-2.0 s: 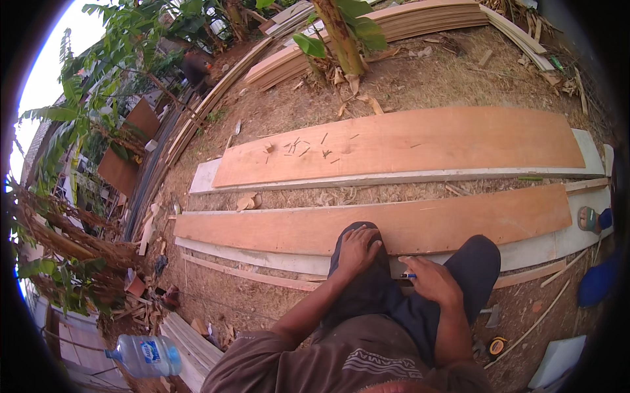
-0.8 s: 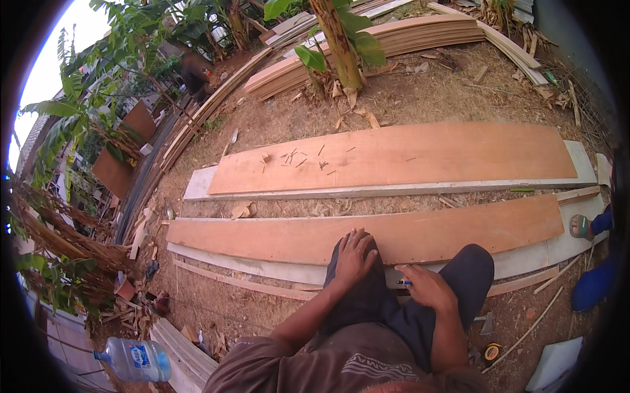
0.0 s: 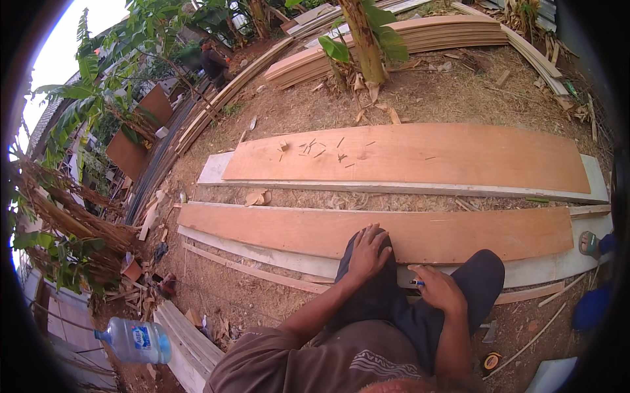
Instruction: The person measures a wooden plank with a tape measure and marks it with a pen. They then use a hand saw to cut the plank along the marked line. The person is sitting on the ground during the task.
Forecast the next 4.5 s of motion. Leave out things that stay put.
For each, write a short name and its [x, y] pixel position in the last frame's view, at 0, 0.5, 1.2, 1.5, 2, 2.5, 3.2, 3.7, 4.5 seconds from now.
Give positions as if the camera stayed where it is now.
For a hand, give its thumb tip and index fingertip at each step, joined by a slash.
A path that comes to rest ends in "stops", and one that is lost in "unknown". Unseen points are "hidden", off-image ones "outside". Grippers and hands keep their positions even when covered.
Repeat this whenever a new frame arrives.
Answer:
blue pencil: [417, 283] [417, 283] [418, 280] [418, 279] [418, 279] [421, 266] [438, 247] [437, 237] [463, 239]
left hand: [388, 250]/[385, 232] [388, 249]/[385, 232] [388, 249]/[385, 233] [389, 249]/[385, 232] [389, 249]/[386, 233] [380, 245]/[374, 226] [414, 276]/[419, 263] [395, 263]/[397, 250] [298, 229]/[293, 219]
right hand: [421, 283]/[415, 269] [419, 283]/[414, 268] [420, 280]/[414, 266] [421, 278]/[414, 266] [419, 279]/[413, 267] [417, 269]/[416, 257] [426, 246]/[422, 240] [430, 242]/[426, 239] [460, 234]/[457, 232]

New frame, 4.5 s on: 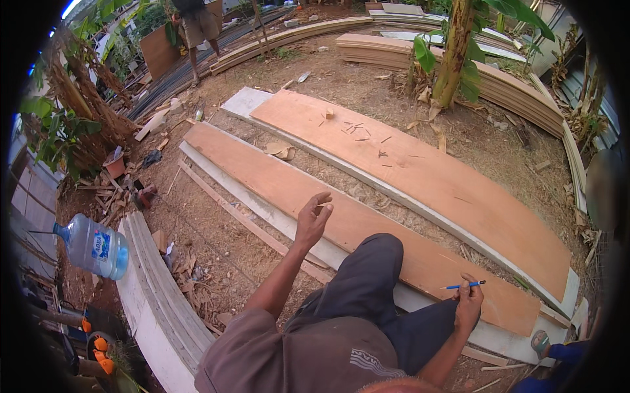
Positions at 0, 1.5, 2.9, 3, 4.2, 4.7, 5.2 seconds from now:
blue pencil: [465, 285] [488, 297] [524, 283] [525, 289] hidden hidden hidden
hand saw with orange handle: hidden [159, 24] [517, 184] [522, 198] [433, 314] [429, 309] [424, 307]
left hand: [329, 205]/[327, 193] [159, 77]/[154, 68] [544, 172]/[536, 177] [545, 184]/[539, 187] [470, 297]/[481, 276] [476, 297]/[484, 276] [475, 299]/[484, 278]
right hand: [465, 280]/[462, 277] [482, 294]/[491, 283] [480, 287]/[512, 270] [483, 293]/[514, 279] [422, 366]/[424, 361] stops

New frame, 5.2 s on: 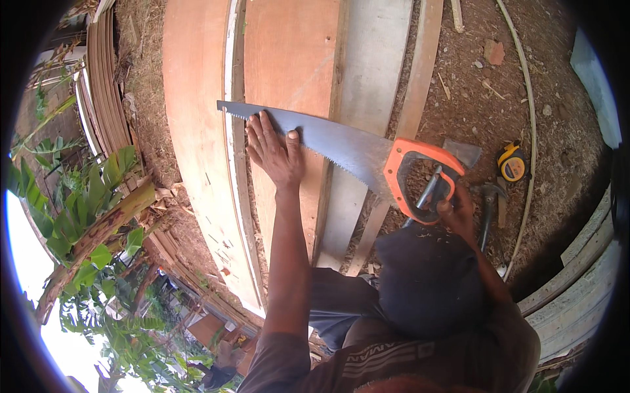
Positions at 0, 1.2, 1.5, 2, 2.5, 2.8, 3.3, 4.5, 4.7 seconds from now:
blue pencil: hidden hidden hidden [274, 104] [225, 120] [270, 137] [235, 150] [375, 230] [413, 191]
hand saw with orange handle: [354, 152] [355, 152] [354, 152] [332, 135] [314, 143] [321, 143] hidden [331, 156] [349, 143]
left hand: [296, 129]/[260, 114] [298, 128]/[260, 115] [299, 129]/[260, 115] [311, 125]/[270, 109] [316, 119]/[276, 103] [318, 117]/[277, 101] unknown
right hand: [439, 200]/[438, 176] [441, 196]/[439, 172] [444, 194]/[441, 173] [369, 114]/[335, 82] [282, 102]/[272, 93] [344, 108]/[330, 98] [322, 104]/[296, 93] [448, 141]/[434, 115] [454, 145]/[448, 119]

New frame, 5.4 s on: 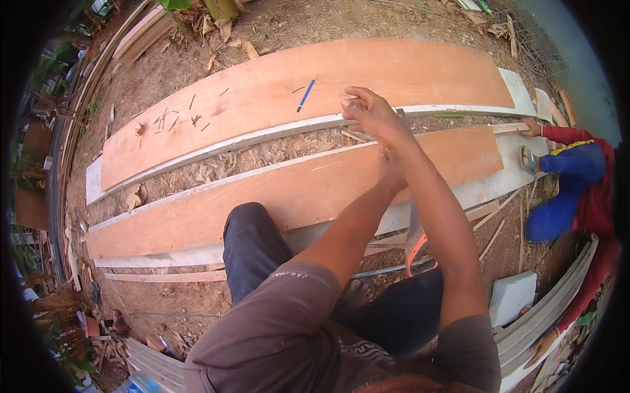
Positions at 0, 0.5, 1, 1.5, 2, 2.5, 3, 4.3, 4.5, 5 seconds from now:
hand saw with orange handle: [414, 214] [422, 205] [464, 274] [465, 284] [454, 285] [458, 271] stops
narrow plywood plank with batten: [295, 192] [295, 192] [323, 175] [324, 179] [331, 175] [333, 184] [322, 182] [226, 222] [223, 229] [253, 190]
left hand: [420, 171]/[412, 146] [409, 172]/[410, 144] [358, 154]/[352, 140] [353, 154]/[344, 148] [355, 155]/[343, 137] [360, 159]/[342, 145] [360, 179]/[352, 159] [228, 223]/[219, 198] [220, 230]/[209, 203] [147, 244]/[135, 214]
right hand: [349, 109]/[352, 100] [416, 248]/[422, 238] [431, 296]/[434, 293] [433, 300]/[436, 297] [425, 286]/[437, 289] [386, 209]/[390, 205] [379, 203]/[382, 191] [388, 177]/[389, 148] [376, 186]/[377, 153] [239, 214]/[244, 172]

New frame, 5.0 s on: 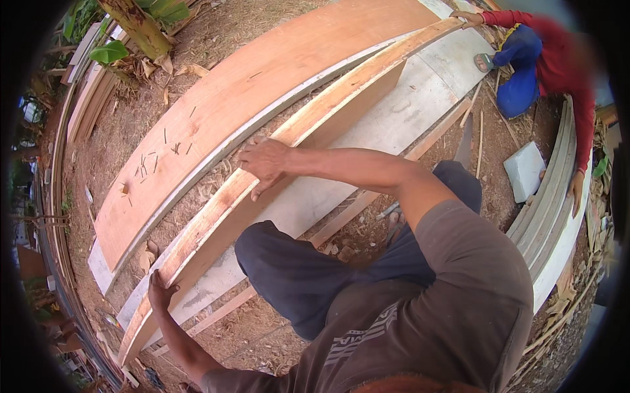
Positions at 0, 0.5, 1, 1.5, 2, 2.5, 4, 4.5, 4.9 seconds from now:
hand saw with orange handle: [465, 145] [465, 145] [459, 169] [460, 162] [475, 164] [376, 131] [317, 168] [317, 162] [342, 192]
narrow plywood plank with batten: [256, 189] [264, 180] [252, 172] [233, 184] [229, 186] [232, 178] [239, 174] stops
left hand: [179, 291]/[154, 268] [281, 184]/[252, 149] [262, 165]/[243, 135] [261, 158]/[241, 133] [256, 156]/[234, 135] [256, 122]/[243, 126] [261, 120]/[243, 131] [253, 126]/[244, 131] [250, 131]/[248, 132]
right hand: [259, 201]/[245, 163] [308, 167]/[286, 136] [463, 185]/[469, 178] [456, 198]/[450, 200] [482, 199]/[477, 197] [421, 199]/[420, 191] [347, 214]/[356, 207] [354, 214]/[361, 206] [378, 246]/[380, 230]

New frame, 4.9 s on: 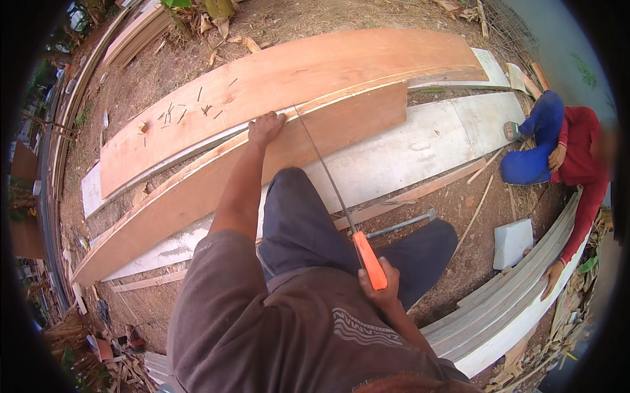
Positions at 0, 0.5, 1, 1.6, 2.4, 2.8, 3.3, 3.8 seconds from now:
hand saw with orange handle: [342, 204] [346, 217] [347, 214] [343, 211] [307, 125] [303, 119] [306, 122] [313, 139]
right hand: [355, 261]/[362, 248] [353, 266]/[361, 250] [358, 263]/[366, 247] [350, 256]/[358, 243] [317, 177]/[328, 172] [316, 171]/[325, 168] [321, 176]/[329, 172] [327, 191]/[335, 185]

